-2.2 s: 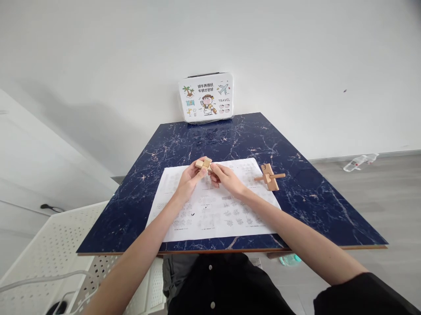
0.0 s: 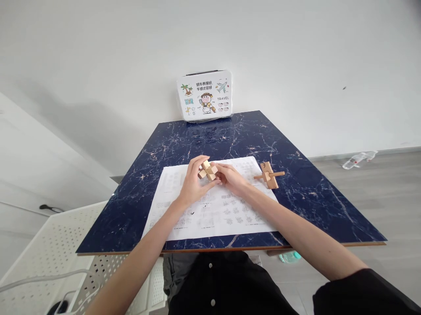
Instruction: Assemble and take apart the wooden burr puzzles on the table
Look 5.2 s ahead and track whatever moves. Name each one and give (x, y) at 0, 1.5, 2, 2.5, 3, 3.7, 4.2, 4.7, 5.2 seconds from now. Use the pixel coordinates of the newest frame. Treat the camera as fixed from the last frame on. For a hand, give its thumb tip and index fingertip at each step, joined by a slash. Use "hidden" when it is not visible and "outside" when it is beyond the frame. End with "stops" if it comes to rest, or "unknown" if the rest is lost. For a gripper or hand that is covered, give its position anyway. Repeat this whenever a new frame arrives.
left hand: (221, 183)/(211, 158) (200, 166)/(200, 159) (211, 171)/(204, 158) (194, 159)/(202, 158) (187, 156)/(202, 159) (193, 162)/(184, 157) (189, 171)/(182, 161) (197, 174)/(192, 160) (203, 176)/(195, 161)
right hand: (211, 164)/(212, 171) (215, 159)/(214, 163) (211, 162)/(211, 165) (209, 164)/(208, 165) (207, 170)/(201, 167) (212, 168)/(211, 167) (209, 177)/(208, 174) stops

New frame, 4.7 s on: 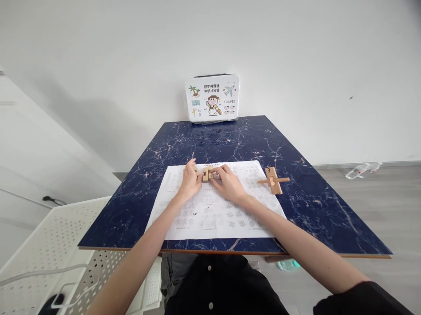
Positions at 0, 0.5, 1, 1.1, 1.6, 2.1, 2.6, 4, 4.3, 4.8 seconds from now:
small pale wooden burr puzzle: (207, 175) (207, 172) (205, 178) (201, 177) (189, 175) (176, 173) stops
brown notched wooden puzzle slat: (274, 180) (274, 180) (274, 180) (274, 180) (274, 180) (274, 180) (267, 179) (218, 175) (225, 183) (225, 183)
brown notched wooden puzzle slat: (270, 174) (270, 174) (270, 174) (270, 174) (270, 174) (269, 173) (267, 172) (214, 166) stops
brown wooden slat with center slot: (276, 186) (276, 186) (276, 186) (276, 186) (276, 186) (272, 185) (269, 184) (210, 169) (211, 171) (208, 167)
left hand: (201, 175)/(196, 160) (207, 177)/(200, 161) (210, 178)/(209, 169) (205, 176)/(204, 167) (190, 170)/(185, 161) (210, 181)/(217, 181) (211, 180)/(216, 181) (209, 166)/(211, 165) (209, 166)/(211, 166) (213, 170)/(211, 169)
right hand: (213, 179)/(211, 174) (215, 181)/(210, 176) (218, 178)/(211, 170) (217, 178)/(212, 170) (219, 178)/(214, 171) (241, 165)/(239, 158) (263, 168)/(261, 163) (215, 161)/(216, 158) stops

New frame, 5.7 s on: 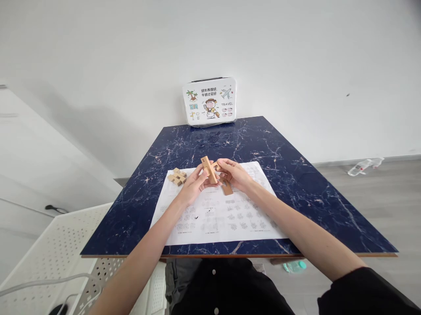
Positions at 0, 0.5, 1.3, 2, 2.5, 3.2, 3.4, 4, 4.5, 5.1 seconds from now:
brown notched wooden puzzle slat: (226, 187) (226, 187) (226, 187) (226, 187) (226, 187) (216, 188) (210, 186) hidden hidden (185, 183)
brown notched wooden puzzle slat: (215, 167) (214, 166) (214, 167) (232, 162) (234, 182) (223, 187) (215, 181) (199, 172) (194, 167) (194, 173)
brown wooden slat with center slot: (209, 171) (207, 171) (204, 171) (204, 171) (211, 180) hidden hidden hidden (178, 186) (180, 188)
left hand: (206, 170)/(213, 163) (206, 172)/(213, 165) (204, 169)/(208, 166) (204, 167)/(209, 169) (213, 179)/(208, 185) (226, 196)/(223, 176) (217, 187)/(220, 175) (206, 179)/(204, 174) (204, 180)/(209, 172) (212, 187)/(220, 169)
right hand: (219, 160)/(218, 164) (217, 160)/(218, 164) (219, 159)/(219, 163) (233, 149)/(231, 158) (226, 167)/(227, 171) (221, 172)/(219, 174) (219, 173)/(217, 174) (212, 181)/(208, 176) (213, 182)/(208, 178) (216, 182)/(211, 183)

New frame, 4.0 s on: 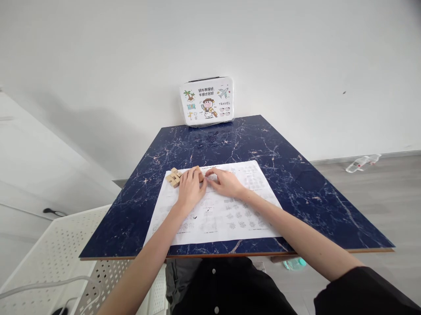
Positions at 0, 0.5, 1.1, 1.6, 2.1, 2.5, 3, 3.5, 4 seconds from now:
left hand: (204, 179)/(203, 174) (202, 180)/(207, 172) (211, 187)/(218, 169) stops

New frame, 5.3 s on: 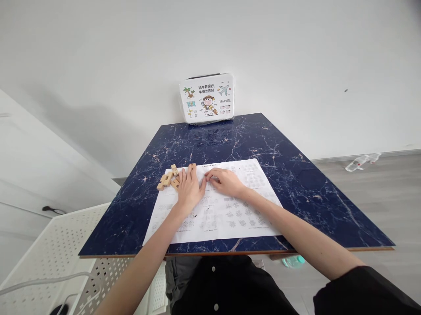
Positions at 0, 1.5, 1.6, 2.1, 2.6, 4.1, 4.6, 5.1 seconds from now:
brown notched wooden puzzle slat: (192, 168) (213, 182) (213, 182) (212, 183) (212, 183) (214, 179) (224, 166) (214, 171)
brown wooden slat with center slot: (176, 183) (197, 189) (197, 188) (199, 193) (198, 192) hidden (201, 165) (203, 167)
left hand: (204, 179)/(198, 164) (195, 170)/(201, 168) (196, 168)/(202, 167) (201, 172)/(205, 173) (196, 172)/(200, 173) unknown
right hand: (213, 180)/(207, 182) (212, 175)/(209, 173) (212, 176)/(208, 173) (221, 167)/(214, 169) (219, 170)/(213, 171) (215, 175)/(210, 171) (228, 159)/(224, 164) (221, 163)/(219, 161)

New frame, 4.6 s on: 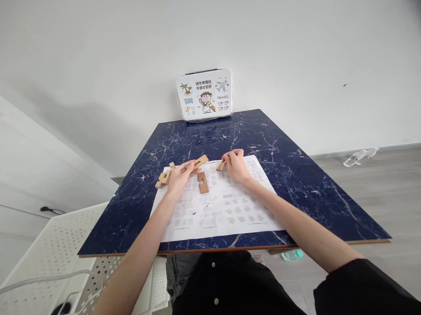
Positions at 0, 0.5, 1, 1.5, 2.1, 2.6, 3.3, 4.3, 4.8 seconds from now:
brown notched wooden puzzle slat: (222, 164) (213, 168) (205, 165) stops
right hand: (226, 157)/(222, 161) (219, 160)/(218, 158) (213, 161)/(215, 161) (211, 165)/(210, 166) (212, 163)/(218, 162) (209, 166)/(218, 165) stops

